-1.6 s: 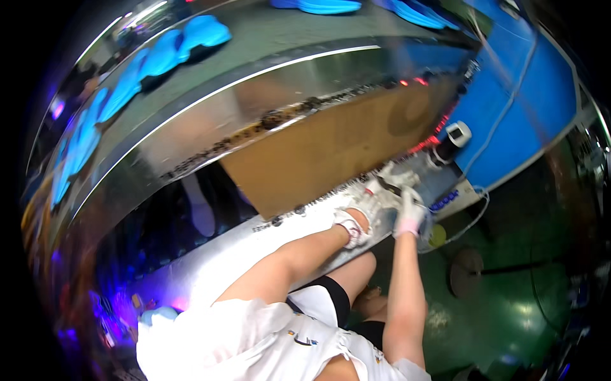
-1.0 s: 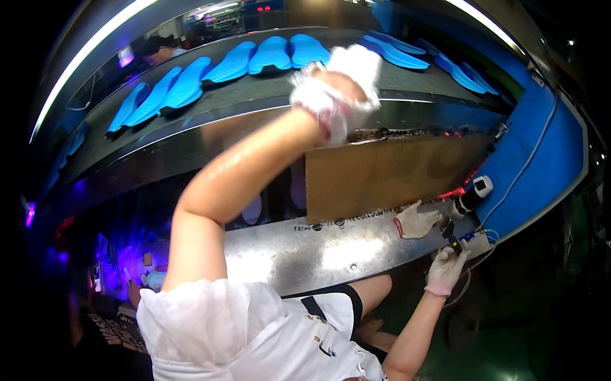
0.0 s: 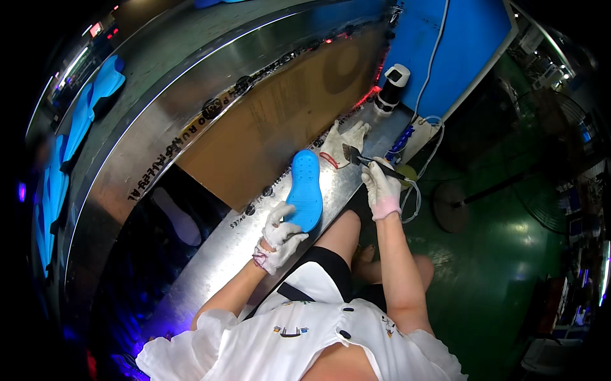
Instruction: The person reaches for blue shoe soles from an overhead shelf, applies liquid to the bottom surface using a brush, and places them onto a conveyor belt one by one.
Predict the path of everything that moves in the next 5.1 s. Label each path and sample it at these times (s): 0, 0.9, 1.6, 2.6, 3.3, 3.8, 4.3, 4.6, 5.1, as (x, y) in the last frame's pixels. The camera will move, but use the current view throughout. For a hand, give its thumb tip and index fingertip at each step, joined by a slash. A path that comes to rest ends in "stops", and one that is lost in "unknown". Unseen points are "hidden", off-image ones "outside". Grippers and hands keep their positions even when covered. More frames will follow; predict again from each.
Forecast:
black brush with feed tube: (374, 165) (342, 197) (338, 189) (322, 228) (341, 238) (388, 223) (386, 206) (382, 195) (389, 185)
blue shoe sole: (305, 190) (318, 176) (313, 164) (319, 193) (321, 185) (315, 182) (164, 12) stops
blue shoe sole: (107, 79) (107, 79) (107, 79) (107, 79) (107, 79) (107, 79) (121, 65) (133, 55) (302, 203)
left hand: (301, 237)/(299, 225) (294, 170)/(329, 164) (278, 159)/(325, 154) (305, 189)/(321, 166) (301, 179)/(317, 157) (285, 167)/(309, 160) (148, 59)/(139, 53) (139, 79)/(138, 69) (310, 242)/(309, 229)
right hand: (373, 163)/(373, 157) (332, 199)/(335, 190) (332, 193)/(338, 182) (315, 232)/(310, 222) (343, 236)/(333, 227) (376, 235)/(385, 219) (382, 210)/(382, 195) (378, 194)/(378, 184) (386, 186)/(387, 179)

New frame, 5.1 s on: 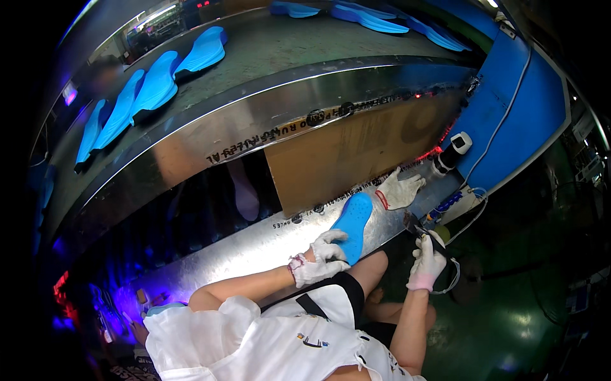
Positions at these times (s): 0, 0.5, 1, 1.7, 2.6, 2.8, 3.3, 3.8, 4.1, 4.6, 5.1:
black brush with feed tube: (428, 237) (401, 237) (398, 222) (355, 268) (358, 276) (360, 279) (379, 282) (417, 269) (406, 264) (419, 250) (420, 239)
blue shoe sole: (352, 227) (350, 219) (376, 219) (374, 204) (372, 241) (372, 235) (370, 224) (372, 99) (350, 41) (356, 46) (356, 46)
blue shoe sole: (203, 51) (203, 51) (203, 51) (203, 51) (203, 51) (203, 51) (203, 51) (203, 51) (203, 51) (262, 50) (346, 225)
left hand: (344, 264)/(347, 252) (326, 205)/(361, 219) (345, 208)/(378, 212) (340, 188)/(383, 200) (373, 206)/(387, 210) (371, 201)/(385, 205) (366, 194)/(387, 190) (326, 66)/(388, 98) (331, 75)/(340, 58) (253, 80)/(246, 65) (330, 256)/(328, 247)
right hand: (425, 237)/(428, 231) (401, 233)/(401, 230) (386, 225)/(391, 220) (359, 257)/(364, 251) (360, 277)/(356, 267) (366, 277)/(361, 268) (380, 275)/(380, 266) (403, 277)/(412, 262) (400, 270)/(408, 257) (409, 251)/(415, 242) (425, 239)/(424, 235)

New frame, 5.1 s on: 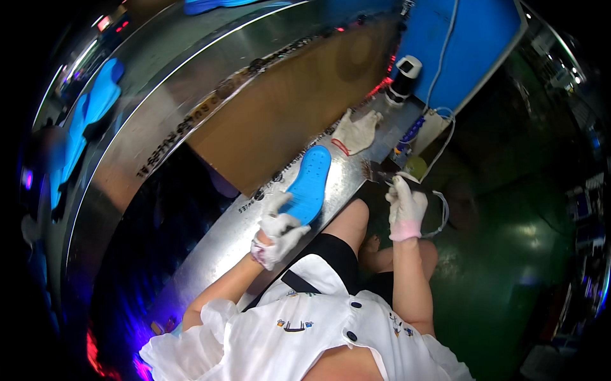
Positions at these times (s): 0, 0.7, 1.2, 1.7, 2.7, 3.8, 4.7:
black brush with feed tube: (391, 178) (349, 177) (353, 183) (319, 239) (349, 211) (358, 198) (391, 188)
blue shoe sole: (308, 186) (328, 174) (325, 166) (321, 156) (341, 172) (345, 152) outside
left hand: (301, 224)/(295, 216) (301, 170)/(336, 170) (303, 172)/(332, 168) (278, 152)/(334, 152) (312, 201)/(329, 151) (299, 140)/(346, 145) (128, 103)/(120, 93)
right hand: (396, 177)/(394, 173) (338, 177)/(342, 173) (334, 194)/(339, 184) (320, 230)/(320, 219) (350, 223)/(344, 210) (353, 193)/(353, 183) (387, 189)/(390, 177)

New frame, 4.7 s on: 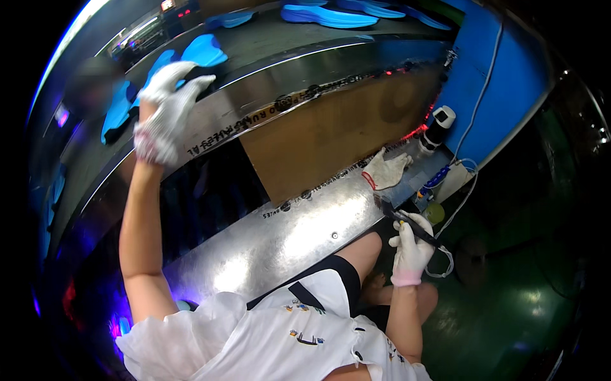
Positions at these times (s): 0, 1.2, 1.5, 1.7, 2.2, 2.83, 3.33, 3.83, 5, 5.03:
black brush with feed tube: (409, 223) (377, 201) (379, 200) (363, 221) (348, 238) (336, 252) (355, 245) (372, 240) (406, 231) (408, 231)
blue shoe sole: (201, 53) (354, 208) (356, 202) (352, 198) (351, 189) (363, 210) (359, 217) (347, 204) (265, 34) (265, 34)
left hand: (201, 87)/(194, 76) (327, 196)/(360, 203) (323, 195)/(356, 196) (332, 203)/(361, 199) (311, 178)/(360, 185) (344, 173)/(370, 193) (350, 189)/(368, 191) (342, 185)/(364, 172) (298, 80)/(312, 62) (276, 81)/(291, 58)
right hand: (404, 224)/(409, 214) (365, 200)/(371, 198) (358, 209)/(365, 203) (357, 218)/(362, 210) (346, 235)/(353, 227) (341, 259)/(335, 251) (353, 254)/(350, 243) (367, 250)/(363, 238) (408, 235)/(415, 223) (412, 233)/(416, 222)

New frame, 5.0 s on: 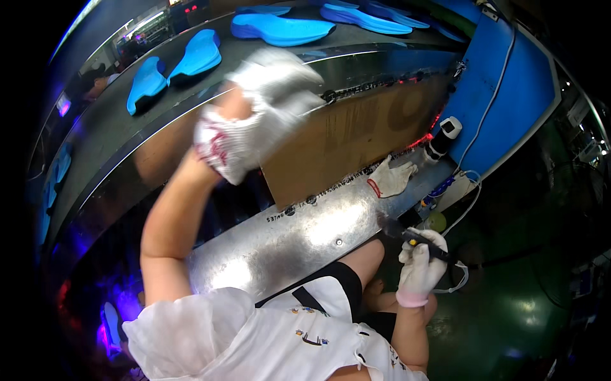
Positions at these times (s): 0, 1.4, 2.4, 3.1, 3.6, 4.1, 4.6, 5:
black brush with feed tube: (415, 239) (384, 206) (375, 223) (352, 249) (365, 246) (378, 247) (361, 246) (394, 255)
blue shoe sole: (198, 55) (345, 210) (347, 195) (371, 216) (367, 225) (364, 206) (363, 198) (346, 135)
left hand: (291, 82)/(308, 58) (322, 204)/(355, 215) (311, 192)/(359, 201) (345, 186)/(370, 201) (337, 213)/(353, 199) (326, 183)/(349, 183) (325, 172)/(368, 194) outside
right hand: (419, 242)/(423, 230) (378, 204)/(381, 207) (357, 231)/(362, 221) (343, 257)/(341, 247) (355, 258)/(355, 246) (376, 255)/(374, 244) (357, 245)/(354, 235) (393, 265)/(401, 245)

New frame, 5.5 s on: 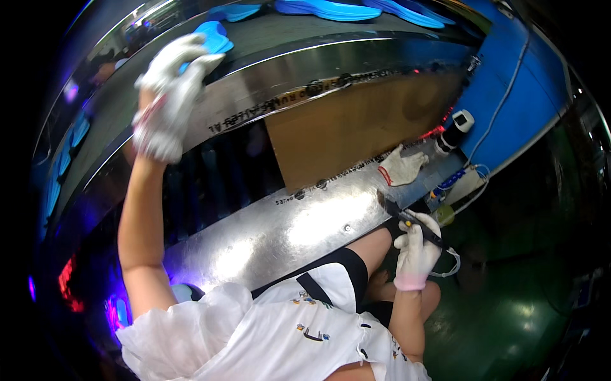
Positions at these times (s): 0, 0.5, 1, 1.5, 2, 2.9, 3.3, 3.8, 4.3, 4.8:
black brush with feed tube: (412, 221) (425, 219) (403, 218) (394, 200) (372, 222) (354, 243) (366, 239) (379, 235) (395, 241) (403, 245)
blue shoe sole: (210, 41) (340, 203) (361, 196) (372, 195) (365, 186) (375, 207) (371, 208) (373, 200) (368, 188) (367, 153)
left hand: (203, 60)/(208, 52) (328, 241)/(324, 232) (335, 182)/(371, 200) (341, 189)/(378, 195) (332, 187)/(370, 187) (363, 173)/(383, 194) (367, 183)/(385, 189) (339, 217)/(376, 169) (353, 138)/(375, 167) (313, 115)/(374, 141)
right hand: (410, 225)/(416, 213) (420, 214)/(424, 211) (405, 214)/(404, 211) (382, 201)/(390, 194) (362, 221)/(367, 216) (349, 247)/(349, 235) (362, 246)/(364, 233) (376, 243)/(377, 228) (389, 244)/(390, 229) (389, 250)/(400, 236)

